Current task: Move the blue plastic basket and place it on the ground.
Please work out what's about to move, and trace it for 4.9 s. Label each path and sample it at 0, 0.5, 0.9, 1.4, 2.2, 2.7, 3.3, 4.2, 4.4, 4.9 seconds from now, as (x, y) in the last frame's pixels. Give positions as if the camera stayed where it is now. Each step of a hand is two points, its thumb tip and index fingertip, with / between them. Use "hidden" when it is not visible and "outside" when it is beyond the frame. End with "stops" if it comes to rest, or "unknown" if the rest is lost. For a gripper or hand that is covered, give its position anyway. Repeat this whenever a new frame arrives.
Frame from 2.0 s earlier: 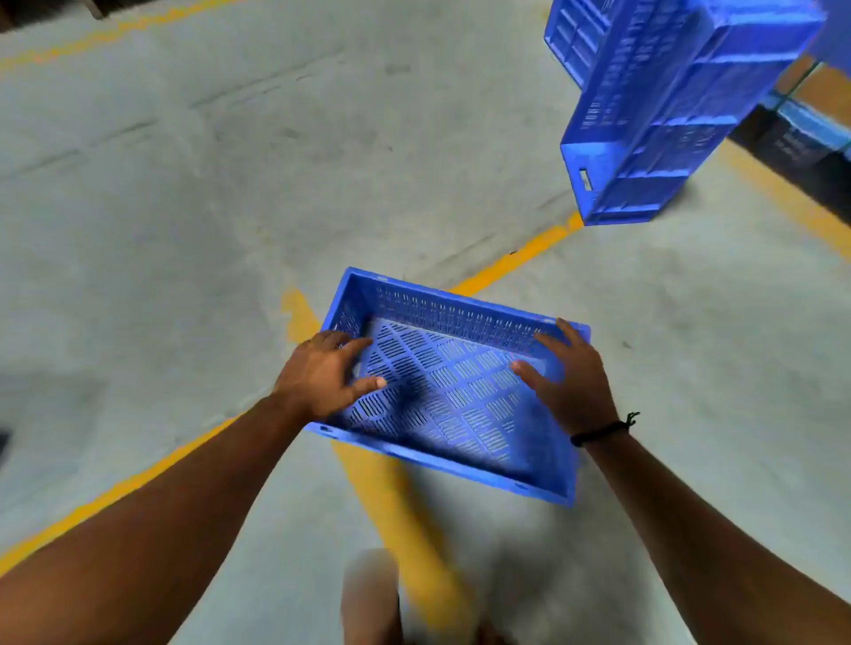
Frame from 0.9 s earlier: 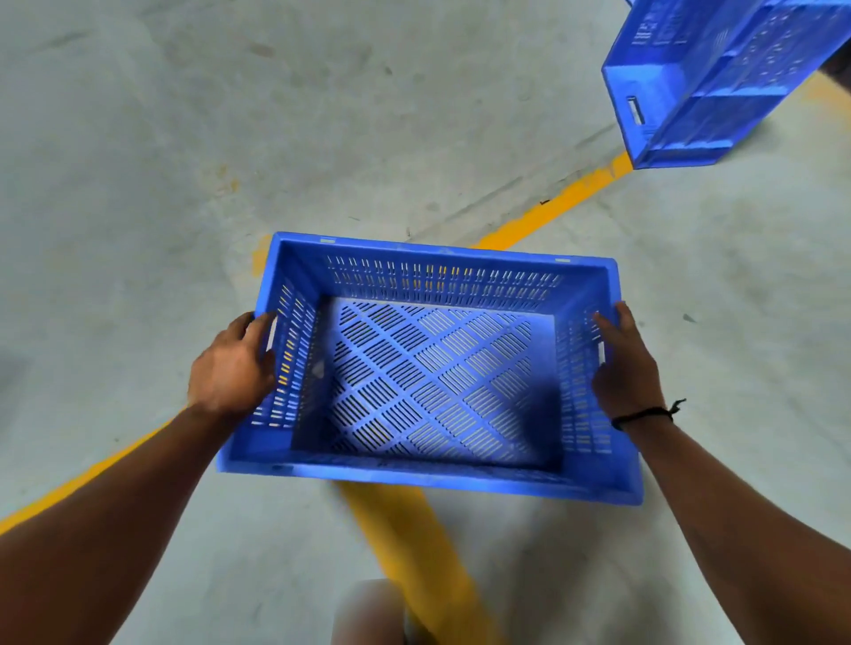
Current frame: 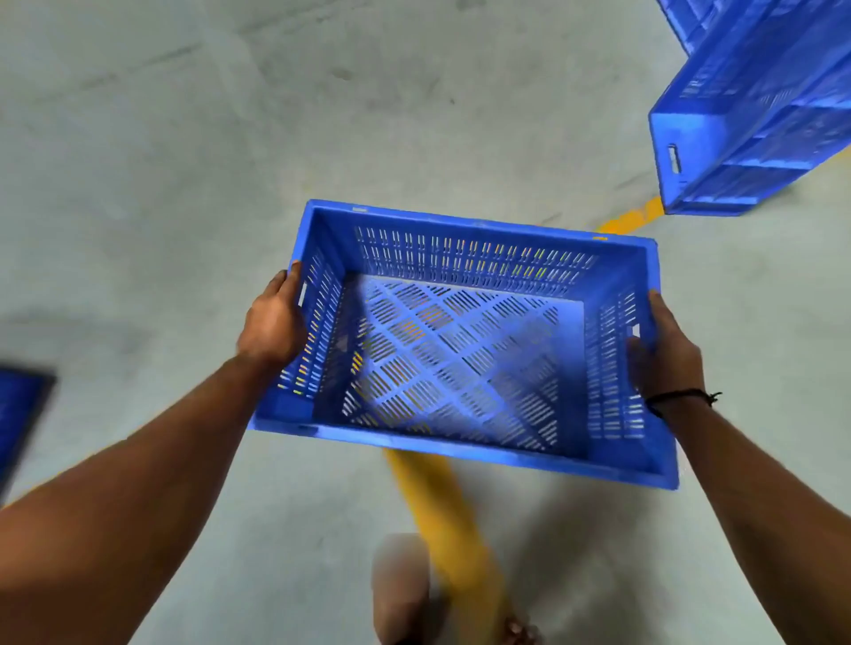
blue plastic basket: (468, 346) (420, 152) outside outside outside outside (281, 10) (285, 16) (304, 8) (304, 8)
left hand: (289, 313)/(294, 260) outside outside outside outside outside outside outside outside outside
right hand: (635, 344)/(654, 294) outside outside outside outside outside outside outside outside outside

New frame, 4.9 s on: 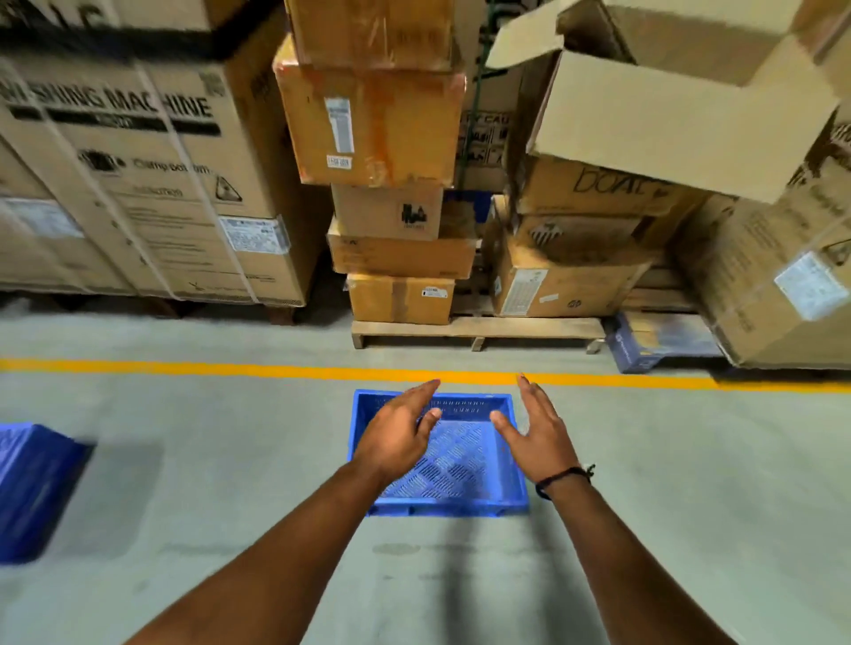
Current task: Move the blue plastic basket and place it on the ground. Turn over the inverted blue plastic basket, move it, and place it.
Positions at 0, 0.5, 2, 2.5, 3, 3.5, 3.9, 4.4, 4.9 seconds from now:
left hand: (438, 407)/(437, 375) (508, 550)/(511, 461) unknown
right hand: (494, 414)/(520, 375) (586, 547)/(634, 466) unknown

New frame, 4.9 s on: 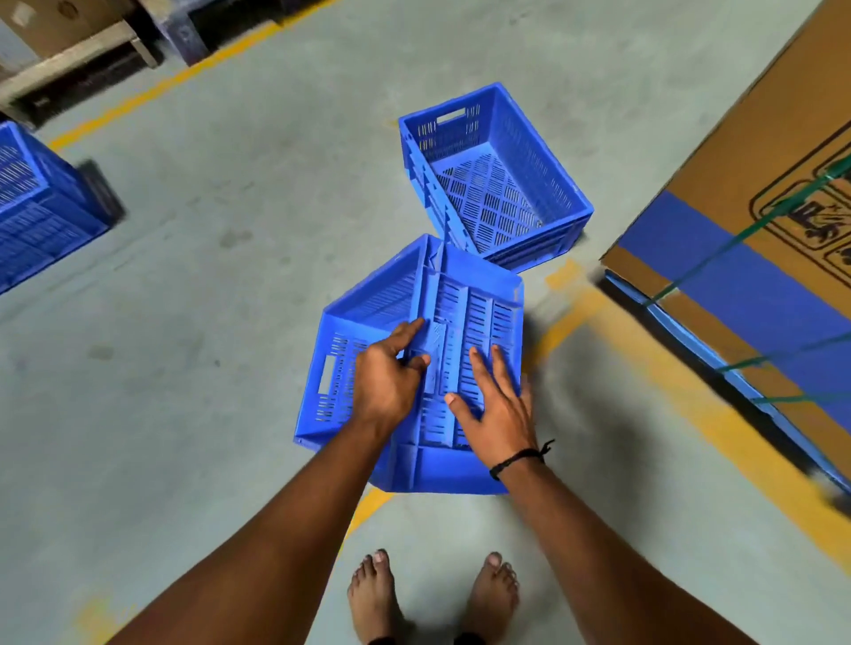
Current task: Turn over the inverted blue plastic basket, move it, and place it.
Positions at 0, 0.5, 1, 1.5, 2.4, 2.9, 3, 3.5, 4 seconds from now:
blue plastic basket: (419, 366) (423, 365) (441, 363) (455, 388) (472, 401) (471, 413) stops
left hand: (426, 358)/(422, 315) (421, 364)/(416, 341) (448, 460)/(441, 435) (501, 479)/(479, 461) (465, 459)/(448, 440) (450, 501)/(432, 483) (456, 505)/(438, 469) (392, 414)/(382, 382) (367, 408)/(352, 373)
right hand: (450, 394)/(474, 348) (418, 363)/(440, 321) (506, 371)/(511, 318) (562, 412)/(566, 371) (468, 498)/(473, 458) (482, 494)/(479, 470) (490, 483)/(492, 456) (565, 427)/(582, 388) (578, 417)/(592, 386)

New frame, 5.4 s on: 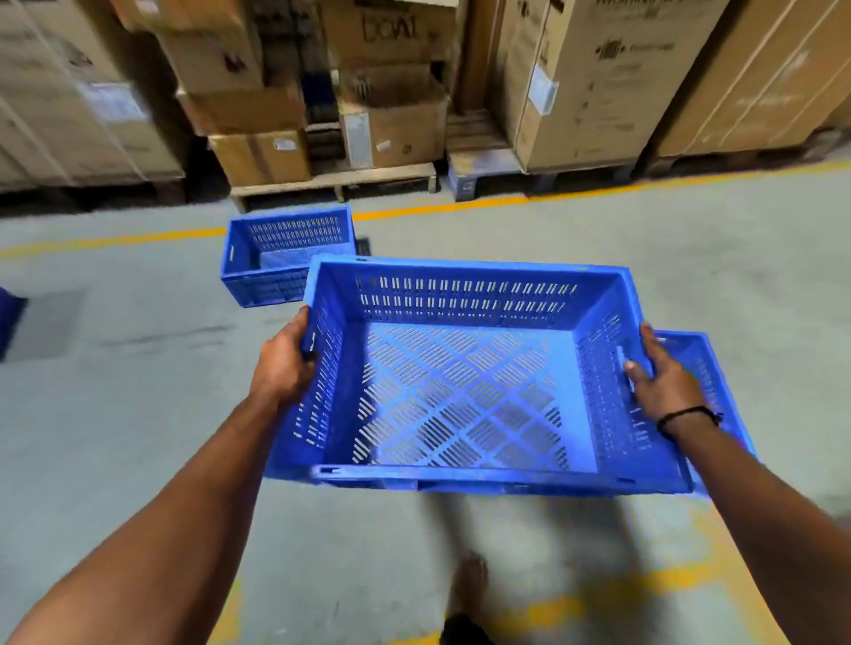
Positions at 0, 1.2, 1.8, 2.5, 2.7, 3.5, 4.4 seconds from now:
blue plastic basket: (476, 379) (266, 180) (279, 178) (273, 211) stops
left hand: (319, 349)/(314, 304) (136, 175)/(111, 147) (184, 164)/(169, 146) (197, 203)/(185, 187) (201, 207)/(190, 191) stops
right hand: (628, 362)/(643, 324) (361, 134)/(366, 111) (350, 149)/(355, 131) (327, 186)/(333, 172) (329, 190)/(334, 177) (332, 193)/(337, 179) (325, 187)/(330, 173)

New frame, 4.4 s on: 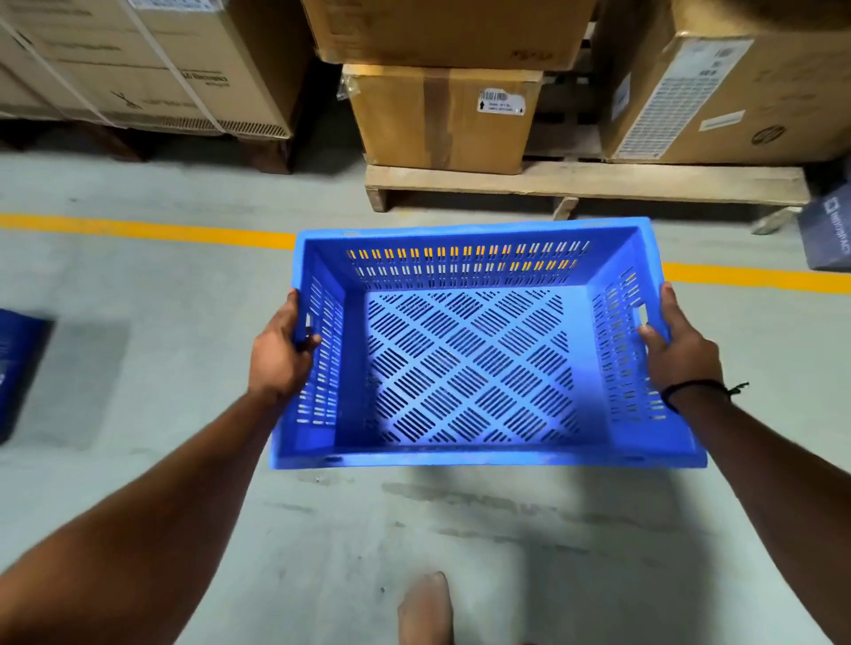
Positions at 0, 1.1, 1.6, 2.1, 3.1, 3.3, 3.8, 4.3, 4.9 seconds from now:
blue plastic basket: (481, 348) (485, 318) (485, 318) (485, 318) (485, 318) (485, 318) (485, 318) (485, 318) hidden
left hand: (310, 336)/(290, 291) (347, 353)/(308, 302) (344, 364)/(315, 314) (233, 569)/(177, 446) unknown
right hand: (642, 330)/(665, 288) (606, 374)/(638, 334) (602, 370)/(626, 333) (674, 514)/(717, 323) unknown

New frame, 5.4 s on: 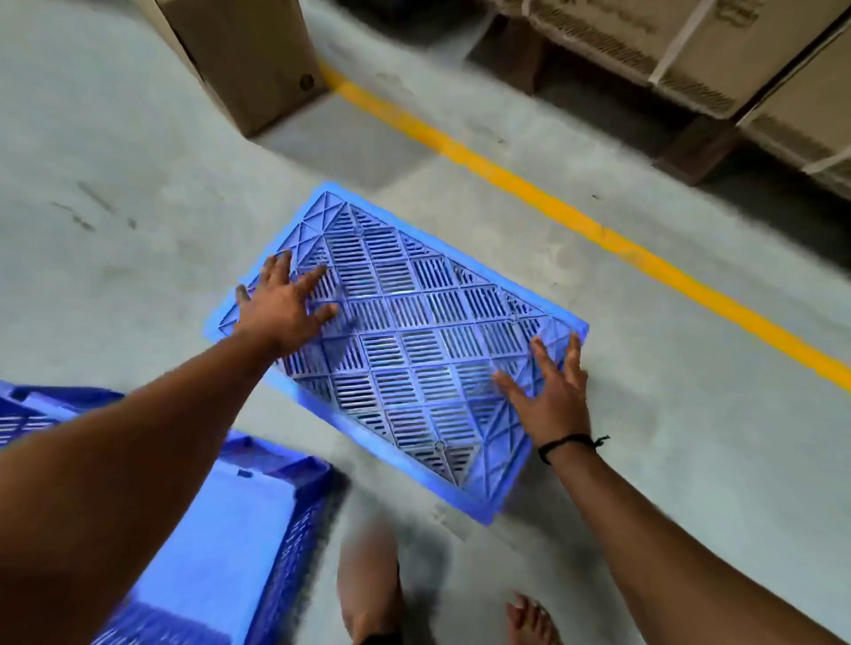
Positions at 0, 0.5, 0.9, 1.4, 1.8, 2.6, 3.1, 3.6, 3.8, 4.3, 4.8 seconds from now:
blue plastic basket with white label: (403, 346) (418, 346) (489, 295) (484, 309) (484, 314) (455, 358) (456, 370) (479, 363) (524, 312) (526, 320) (508, 340)
left hand: (334, 305)/(318, 260) (339, 283)/(290, 227) (372, 283)/(284, 216) (361, 336)/(279, 273) (458, 290)/(404, 202) (448, 435)/(409, 364) (476, 328)/(452, 266) (488, 304)/(478, 269) (525, 295)/(509, 257) (545, 378)/(528, 367) (519, 458)/(508, 445)
right hand: (499, 369)/(531, 340) (503, 339)/(555, 315) (599, 307)/(716, 286) (557, 290)/(630, 223) (531, 289)/(565, 237) (505, 347)/(535, 289) (523, 326)/(542, 274) (548, 305)/(549, 269) (585, 293)/(587, 258) (590, 390)/(591, 370) (564, 469)/(560, 450)

